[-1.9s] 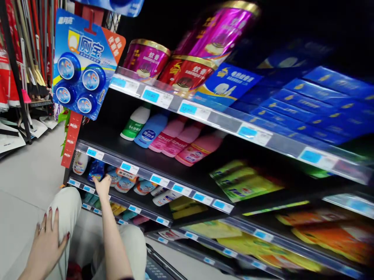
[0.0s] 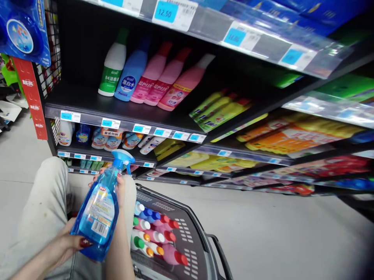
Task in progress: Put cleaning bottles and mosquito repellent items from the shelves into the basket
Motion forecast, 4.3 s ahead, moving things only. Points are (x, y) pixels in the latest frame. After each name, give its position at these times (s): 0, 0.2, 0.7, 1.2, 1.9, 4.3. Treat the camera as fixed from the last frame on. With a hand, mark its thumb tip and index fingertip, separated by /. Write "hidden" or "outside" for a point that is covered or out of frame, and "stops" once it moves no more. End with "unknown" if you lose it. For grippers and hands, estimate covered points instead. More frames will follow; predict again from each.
blue glass cleaner spray bottle: (99, 212) (100, 202) (92, 209) (164, 223) hidden (144, 202)
left hand: (86, 239)/(94, 223) (90, 231)/(86, 197) (74, 231)/(95, 222) (80, 194)/(83, 194) (83, 195)/(84, 196) (91, 209)/(93, 208)
right hand: (115, 172)/(105, 166) (116, 170)/(116, 167) (102, 176)/(108, 173) (176, 216)/(194, 240) unknown

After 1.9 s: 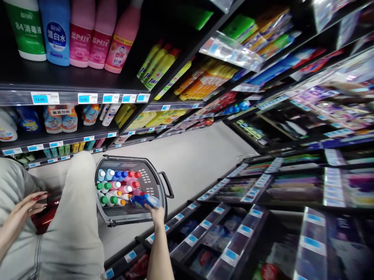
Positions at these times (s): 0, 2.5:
left hand: (37, 194)/(43, 193) (55, 201)/(58, 199)

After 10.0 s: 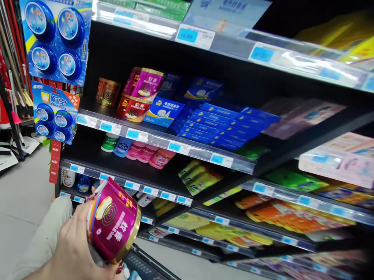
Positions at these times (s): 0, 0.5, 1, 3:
magenta mosquito coil tub: (114, 220) (111, 222) (107, 208) (139, 232)
left hand: (111, 252)/(90, 197) (93, 209)/(102, 172) (93, 190)/(103, 179) (112, 234)/(119, 205)

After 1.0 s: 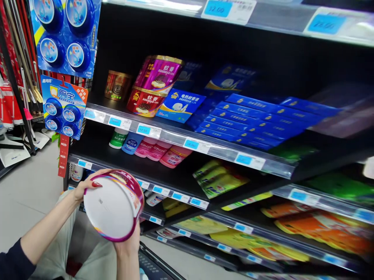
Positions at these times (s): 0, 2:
magenta mosquito coil tub: (114, 205) (148, 232)
left hand: (100, 186)/(111, 175) (119, 231)/(127, 203)

